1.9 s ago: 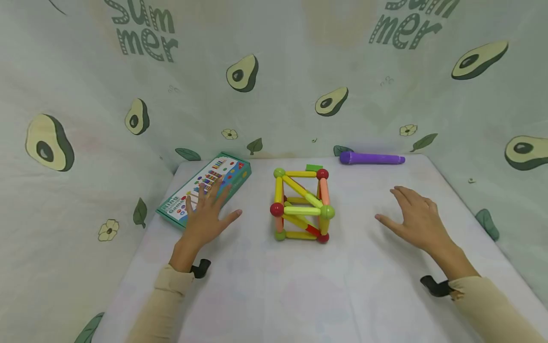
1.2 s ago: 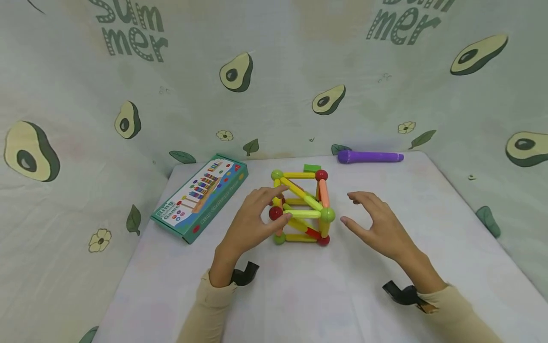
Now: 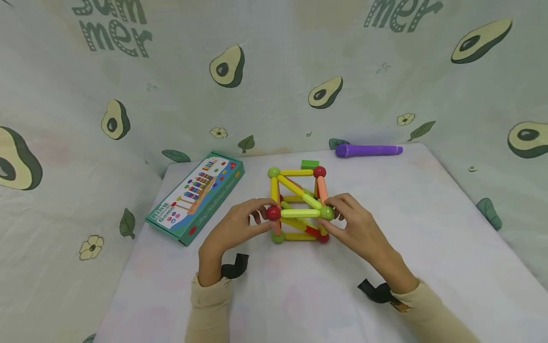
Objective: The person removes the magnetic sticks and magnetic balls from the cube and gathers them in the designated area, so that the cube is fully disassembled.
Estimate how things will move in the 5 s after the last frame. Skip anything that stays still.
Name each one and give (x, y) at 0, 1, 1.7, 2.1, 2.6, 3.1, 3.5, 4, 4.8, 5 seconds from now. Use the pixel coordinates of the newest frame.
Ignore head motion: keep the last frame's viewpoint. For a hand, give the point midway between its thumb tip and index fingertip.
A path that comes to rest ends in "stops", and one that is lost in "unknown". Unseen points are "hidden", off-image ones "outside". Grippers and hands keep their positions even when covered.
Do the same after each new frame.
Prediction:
green magnetic ball: (327, 212) (321, 200) (323, 203) (320, 207) (324, 209) (328, 205) (363, 187) (359, 179) (365, 197) (370, 197)
short lime magnetic stick: (313, 202) (305, 191) (310, 196) (305, 205) (309, 206) (313, 203) (342, 185) (345, 177) (349, 196) (348, 195)
red magnetic ball: (273, 213) (271, 203) stops
magnetic stick and ball cube: (300, 205) (294, 196) stops
left hand: (276, 218) (273, 207) stops
right hand: (324, 217) (318, 204) (319, 204) (316, 209) (317, 210) (322, 208) (354, 190) (355, 179) (358, 199) (358, 199)

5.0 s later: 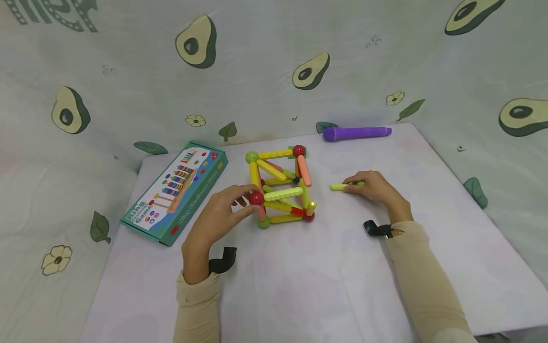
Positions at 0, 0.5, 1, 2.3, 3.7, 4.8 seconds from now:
green magnetic ball: (360, 184) (361, 185) (352, 166) (315, 148) stops
long yellow magnetic stick: (311, 209) (311, 209) (311, 209) (311, 209) (312, 208) (329, 168)
right hand: (348, 187) (348, 189) (351, 165) (319, 148) (318, 210) (333, 180)

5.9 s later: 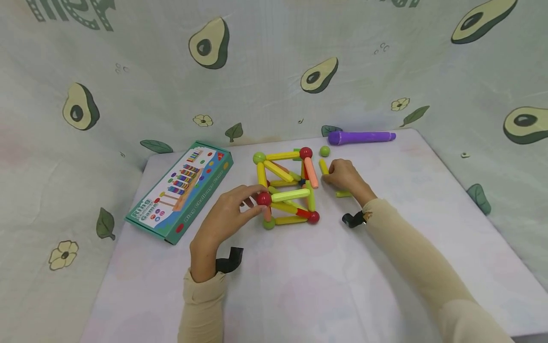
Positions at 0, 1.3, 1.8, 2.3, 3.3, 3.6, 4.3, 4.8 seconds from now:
long pink magnetic stick: (311, 172) (312, 173) (313, 175) (333, 165) (327, 174) stops
right hand: (330, 178) (314, 162) (312, 163) (334, 155) (332, 167) (336, 162) (307, 187) (287, 202)

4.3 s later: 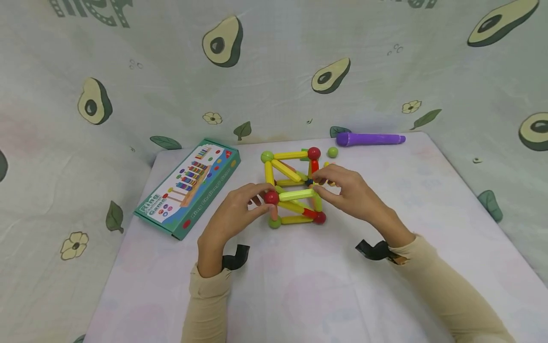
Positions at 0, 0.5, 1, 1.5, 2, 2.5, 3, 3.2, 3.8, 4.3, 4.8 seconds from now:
long lime magnetic stick: (297, 194) (291, 197) (318, 176) (347, 166) (343, 173) stops
long yellow magnetic stick: (286, 171) (286, 171) (286, 171) (286, 171) (286, 171) (286, 171) (286, 171) (286, 171) (283, 177) (312, 170) (351, 167)
right hand: (315, 187) (295, 202) (319, 180) (349, 164) (346, 170) (346, 170) (313, 193) (301, 182) (286, 182) (318, 177) (356, 168)

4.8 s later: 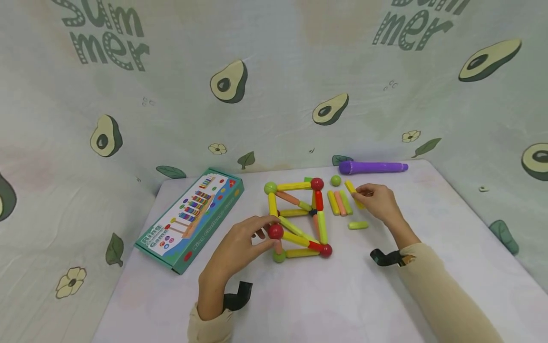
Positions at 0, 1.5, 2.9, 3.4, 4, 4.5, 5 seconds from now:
short lime magnetic stick: (358, 225) (358, 225) (358, 225) (358, 225) (358, 225) (355, 221) (346, 216)
short red magnetic stick: (315, 246) (314, 244) (320, 258) (350, 212) (360, 224) (356, 227) (348, 222)
right hand: (358, 194) (325, 247) (321, 265) (353, 218) (366, 227) (362, 226) (352, 220)

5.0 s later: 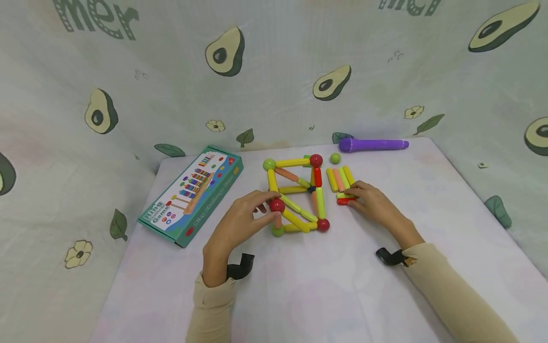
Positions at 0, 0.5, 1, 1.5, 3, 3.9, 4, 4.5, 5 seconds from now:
long yellow magnetic stick: (296, 221) (296, 221) (290, 217) (311, 214) (354, 175) (349, 172) stops
red magnetic ball: (277, 206) (277, 206) (276, 206) (277, 205) (277, 205) (278, 204) (279, 204) (286, 197) (325, 185)
right hand: (350, 200) (320, 216) (296, 228) (319, 219) (361, 171) (278, 208) (277, 207) (287, 199) (328, 187)

